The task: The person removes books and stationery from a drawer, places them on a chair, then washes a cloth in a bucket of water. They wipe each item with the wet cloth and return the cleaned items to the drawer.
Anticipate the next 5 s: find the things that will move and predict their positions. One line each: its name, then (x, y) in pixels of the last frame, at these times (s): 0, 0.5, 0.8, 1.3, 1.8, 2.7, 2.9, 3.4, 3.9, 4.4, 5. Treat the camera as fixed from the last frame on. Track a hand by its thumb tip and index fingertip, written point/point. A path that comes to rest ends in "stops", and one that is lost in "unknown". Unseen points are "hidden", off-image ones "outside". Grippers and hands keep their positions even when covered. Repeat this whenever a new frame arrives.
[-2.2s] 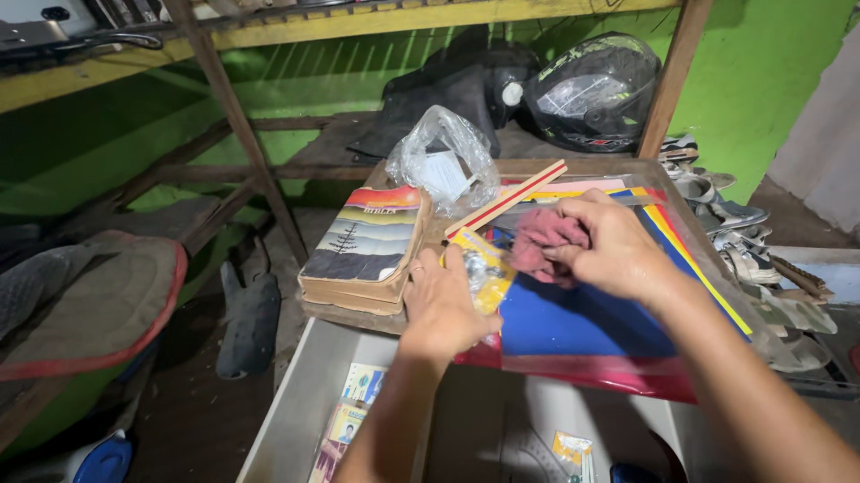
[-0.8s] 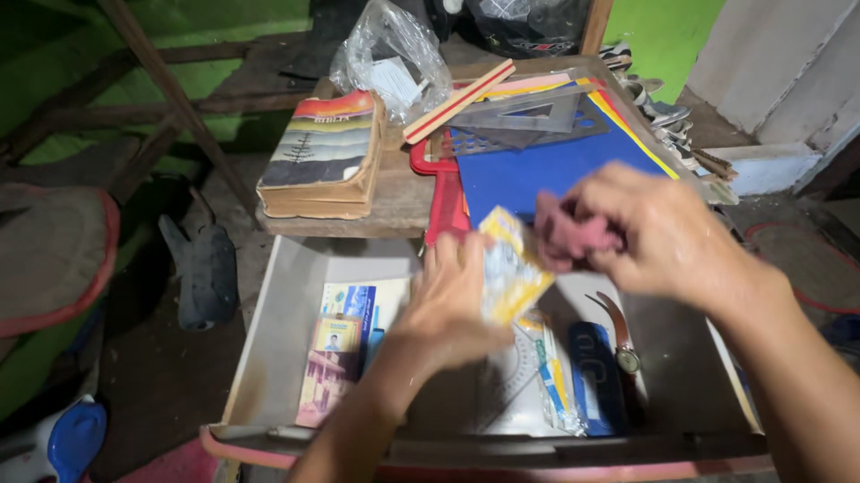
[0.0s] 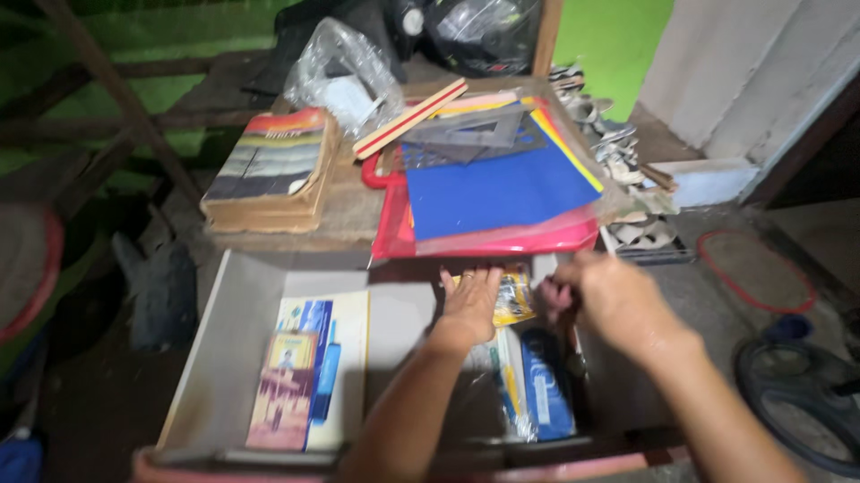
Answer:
pink cloth: (555, 294) (544, 322) (554, 320) (545, 281) (525, 123) (437, 150) (472, 82) (448, 185) (460, 141) outside (459, 144)
yellow plastic packet: (505, 298) (537, 276) (531, 286) (503, 260) stops
wooden scale ruler with red stripe: (411, 118) (411, 118) (411, 118) (411, 118) (433, 99) (482, 86) (463, 103) (471, 67) (463, 76) (450, 101) (482, 68)
left hand: (489, 331)/(496, 265) (511, 318)/(526, 258) (513, 299)/(520, 262) (507, 303)/(509, 299) (408, 116)/(403, 98) (445, 166)/(457, 141) (431, 185)/(443, 147) (432, 131)/(448, 113) (451, 157)/(461, 127) (428, 182)/(428, 131) (449, 152)/(456, 109)
right hand: (569, 305)/(560, 290) (573, 331)/(552, 311) (573, 334)/(548, 308) (562, 297)/(539, 260) (545, 130)/(538, 92) (470, 156)/(454, 129) (506, 84)/(504, 69) (477, 181)/(470, 173) (502, 142)/(494, 122) outside (495, 154)/(485, 133)

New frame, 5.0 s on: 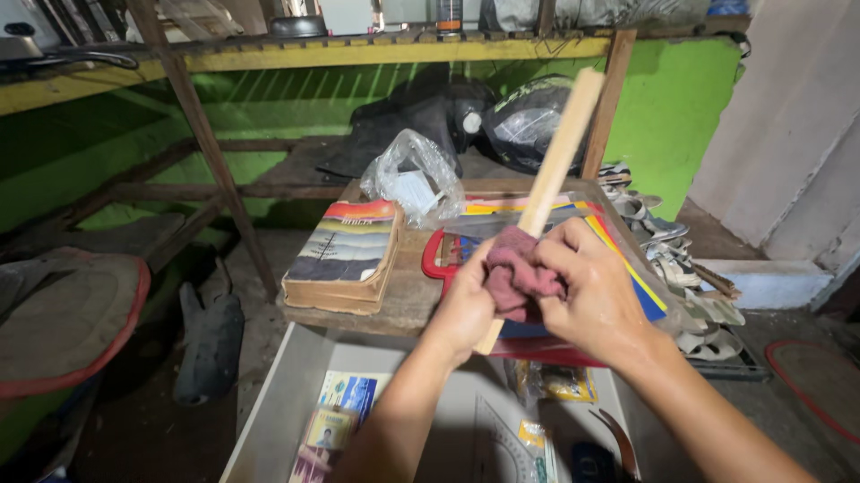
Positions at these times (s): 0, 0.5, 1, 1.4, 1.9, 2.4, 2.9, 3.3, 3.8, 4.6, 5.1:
pink cloth: (520, 274) (542, 268) (487, 425) (518, 433) (520, 422) (543, 344) (606, 288) (611, 263) (574, 265) (596, 213) (654, 156)
wooden scale ruler with red stripe: (540, 208) (434, 352) (362, 460) (422, 411) (439, 417) (432, 418) (420, 419) stops
clear straight ruler: (510, 228) (510, 228) (510, 228) (510, 228) (510, 228) (510, 228) (510, 228) (510, 228) (530, 211) (551, 213) (565, 246)
left hand: (506, 274)/(515, 237) (375, 414)/(402, 373) (333, 481)/(339, 459) (424, 431)/(405, 403) (435, 465)/(431, 448) (531, 352)/(524, 321) (578, 297)/(573, 241) (494, 225)/(488, 209) (509, 249)/(492, 228) (547, 240)/(556, 208) (549, 258)/(566, 226)
right hand: (552, 285)/(546, 268) (553, 295)/(547, 265) (505, 438)/(496, 397) (538, 431)/(530, 400) (537, 417)/(528, 381) (553, 337)/(551, 327) (622, 288)/(594, 261) (615, 272)/(617, 247) (572, 261)/(583, 254) (600, 246)/(592, 199) (659, 188)/(645, 166)

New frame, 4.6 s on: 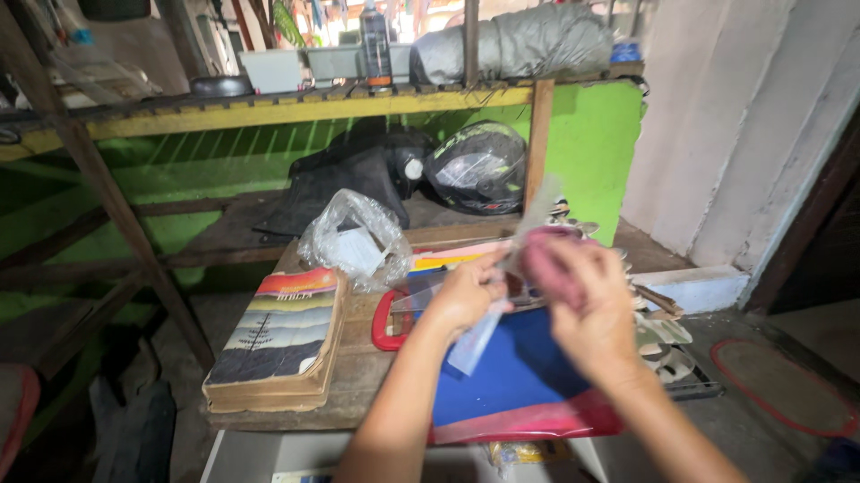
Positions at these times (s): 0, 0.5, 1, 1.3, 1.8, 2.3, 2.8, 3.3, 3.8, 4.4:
pink cloth: (551, 266) (601, 205) (529, 452) (599, 376) (547, 244) (470, 431) outside outside outside (494, 399)
clear straight ruler: (505, 279) (511, 323) (495, 273) (477, 278) (509, 356) (446, 310) (416, 472) outside outside hidden
left hand: (505, 289)/(511, 254) (510, 316)/(523, 278) (489, 273)/(493, 248) (479, 280)/(480, 252) (496, 354)/(512, 315) (445, 324)/(450, 285) outside outside outside (445, 441)/(451, 436)
right hand: (559, 299)/(546, 253) (610, 236)/(593, 216) (573, 451)/(537, 440) (634, 392)/(583, 371) (569, 260)/(550, 251) (514, 464)/(492, 448) outside outside outside (531, 398)/(500, 390)

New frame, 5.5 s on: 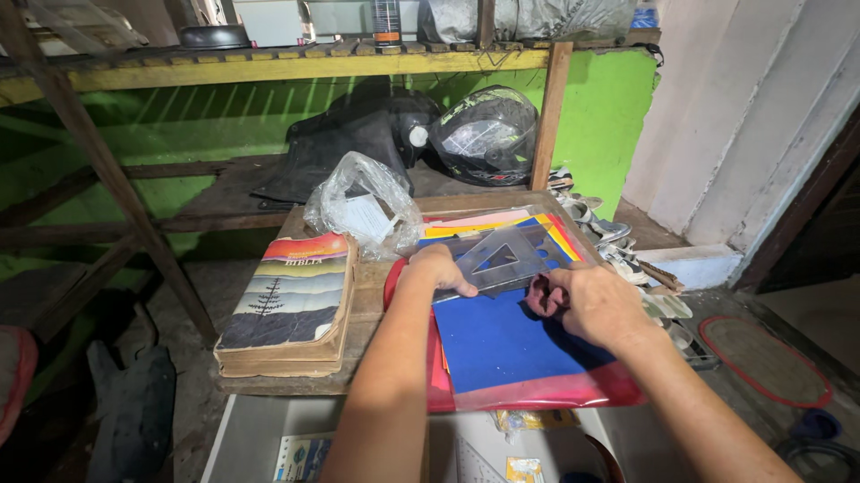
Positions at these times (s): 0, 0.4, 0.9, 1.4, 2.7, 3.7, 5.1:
pink cloth: (546, 295) (578, 260) (570, 170) (504, 335) (595, 184) outside (520, 463)
clear narrow set square: (497, 263) (511, 247) (525, 273) (525, 198) (523, 247) (379, 455) outside
left hand: (474, 296)/(445, 270) (482, 302)/(482, 270) (519, 320)/(530, 245) (485, 227)/(520, 207) (495, 265)/(500, 225) (324, 464)/(349, 435) outside/(489, 464)
right hand: (571, 313)/(559, 295) (579, 281)/(573, 250) (579, 198)/(569, 176) (536, 350)/(526, 338) (599, 198)/(597, 184) outside (547, 469)/(512, 443)

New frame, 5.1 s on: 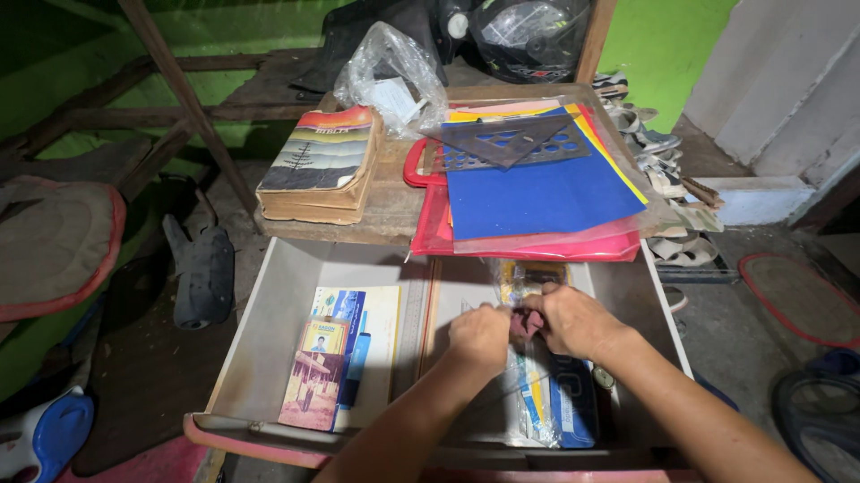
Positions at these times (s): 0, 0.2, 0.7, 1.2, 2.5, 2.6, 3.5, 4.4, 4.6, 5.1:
pink cloth: (525, 323) (536, 326) (591, 126) (571, 147) (581, 157) (582, 155) (577, 35) (604, 80) (642, 101) (499, 31)
clear narrow set square: (486, 369) (492, 353) (509, 297) stops
smoky gray set square: (500, 142) (500, 142) (500, 142) (500, 142) (521, 123) (521, 123) (584, 93) (579, 64) (567, 37) (582, 22)
left hand: (493, 345)/(498, 328) (504, 324)/(507, 315) (485, 132)/(484, 117) (483, 141)/(464, 128) (495, 172)/(470, 118) (495, 171)/(468, 113) (527, 148)/(546, 115) (532, 123)/(536, 97) (528, 132)/(501, 90) (522, 137)/(529, 100)
right hand: (548, 329)/(520, 307) (541, 324)/(520, 296) (593, 140)/(589, 127) (572, 175)/(582, 143) (585, 175)/(594, 150) (585, 175)/(594, 149) (601, 64)/(602, 41) (613, 108)/(611, 75) (646, 107)/(654, 74) (530, 68)/(530, 25)

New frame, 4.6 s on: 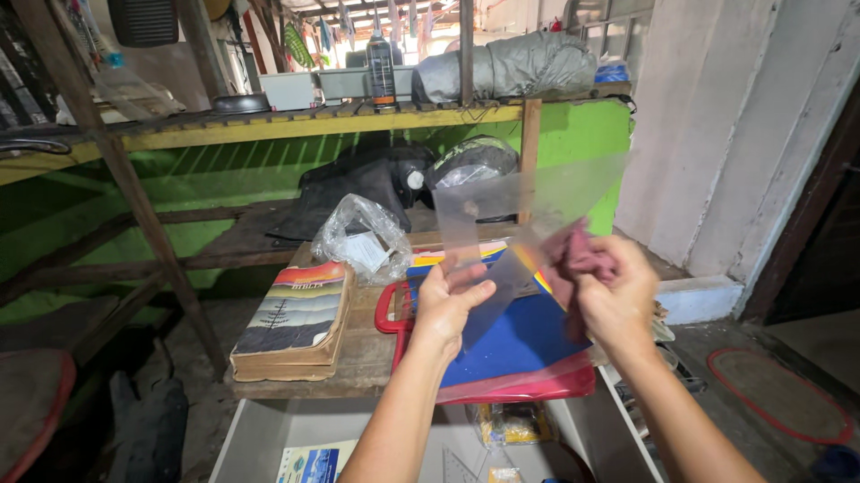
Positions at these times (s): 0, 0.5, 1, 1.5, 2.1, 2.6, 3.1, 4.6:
pink cloth: (575, 266) (455, 220) (474, 267) (532, 265) outside (505, 478) outside (558, 298)
smoky gray set square: (508, 228) (518, 223) (490, 227) (465, 321) outside (455, 468) hidden hidden
circle stencil template: (464, 284) (464, 284) (464, 284) (464, 284) (464, 284) (464, 284) (464, 284) (460, 256)
left hand: (487, 286)/(460, 251) (483, 292)/(485, 261) (453, 267)/(470, 250) (456, 357)/(466, 324) outside outside outside (439, 245)/(440, 247)
right hand: (580, 270)/(580, 246) (483, 245)/(479, 218) (500, 285)/(489, 264) (554, 286)/(539, 257) outside (531, 482)/(513, 474) outside (557, 301)/(552, 292)

